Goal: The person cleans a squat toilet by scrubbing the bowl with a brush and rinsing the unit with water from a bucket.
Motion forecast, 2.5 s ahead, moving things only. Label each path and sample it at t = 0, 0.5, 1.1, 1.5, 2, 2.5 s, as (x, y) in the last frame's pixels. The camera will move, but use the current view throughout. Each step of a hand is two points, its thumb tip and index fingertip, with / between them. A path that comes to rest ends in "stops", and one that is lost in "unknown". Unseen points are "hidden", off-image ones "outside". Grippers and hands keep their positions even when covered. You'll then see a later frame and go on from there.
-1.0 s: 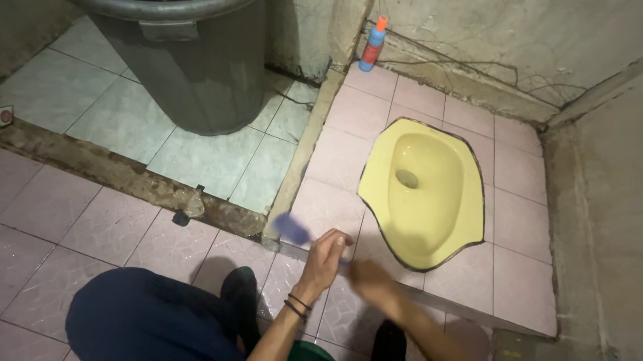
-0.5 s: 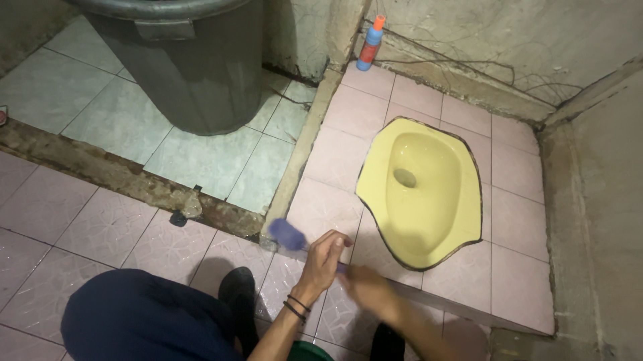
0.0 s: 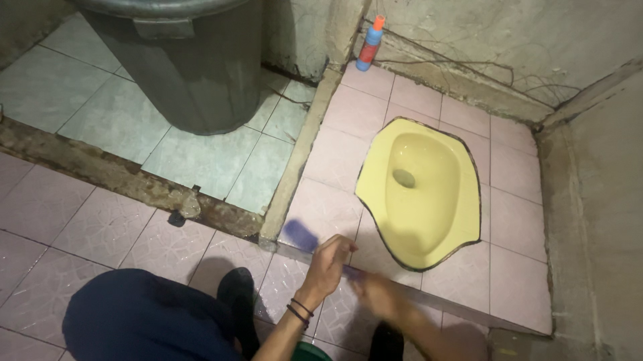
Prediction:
purple toilet brush: (313, 246) (325, 240) (327, 246) (355, 231) (361, 240) (366, 244)
left hand: (346, 241)/(354, 249) (346, 245)/(354, 250) (354, 247)/(357, 252) (358, 257)/(361, 256) (361, 254)/(363, 256) (363, 256)/(365, 258)
right hand: (353, 280)/(355, 278) (365, 280)/(373, 287) (369, 276)/(378, 284) (381, 267)/(384, 271) (393, 275)/(394, 275) (387, 277)/(393, 289)

